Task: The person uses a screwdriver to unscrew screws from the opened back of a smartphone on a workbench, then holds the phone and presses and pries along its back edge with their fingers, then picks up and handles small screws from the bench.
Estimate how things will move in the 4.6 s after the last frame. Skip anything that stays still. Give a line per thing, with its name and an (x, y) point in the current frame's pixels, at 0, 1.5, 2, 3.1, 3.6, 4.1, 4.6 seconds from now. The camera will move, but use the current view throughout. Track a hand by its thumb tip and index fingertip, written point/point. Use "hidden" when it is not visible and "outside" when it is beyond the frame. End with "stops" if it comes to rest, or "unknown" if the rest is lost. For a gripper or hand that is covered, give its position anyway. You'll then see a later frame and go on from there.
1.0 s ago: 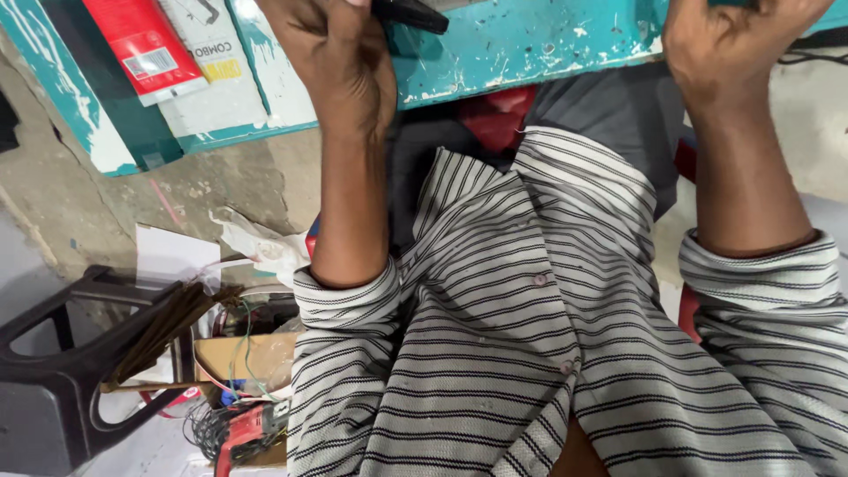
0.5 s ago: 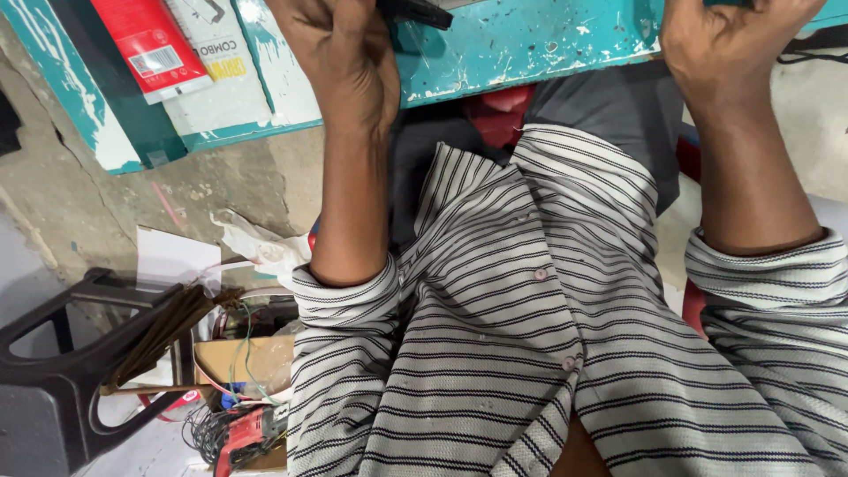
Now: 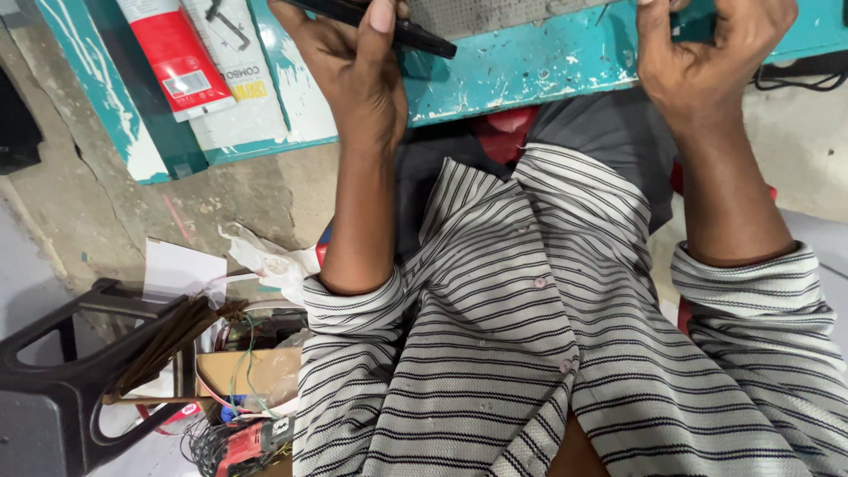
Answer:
black smartphone: (371, 19) (355, 17) (359, 21) (372, 24) (378, 31) (448, 37) (460, 38)
left hand: (391, 9)/outside (385, 15)/outside (386, 16)/outside (396, 11)/outside (394, 16)/outside (428, 5)/outside (450, 4)/(423, 22)
right hand: (659, 9)/(674, 15) outside/(648, 5) (636, 1)/(652, 17) (640, 9)/(655, 21) (647, 23)/(665, 37) stops

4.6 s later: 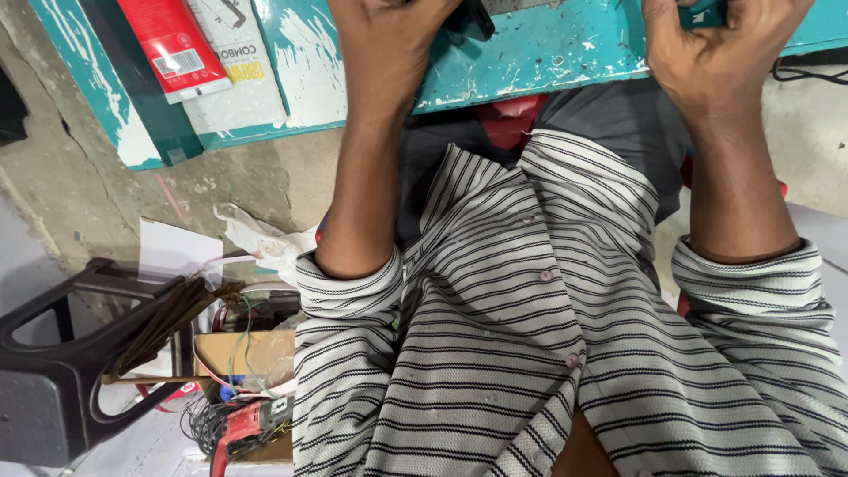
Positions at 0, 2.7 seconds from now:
black smartphone: (466, 17) outside
right hand: (667, 7)/(686, 15) outside

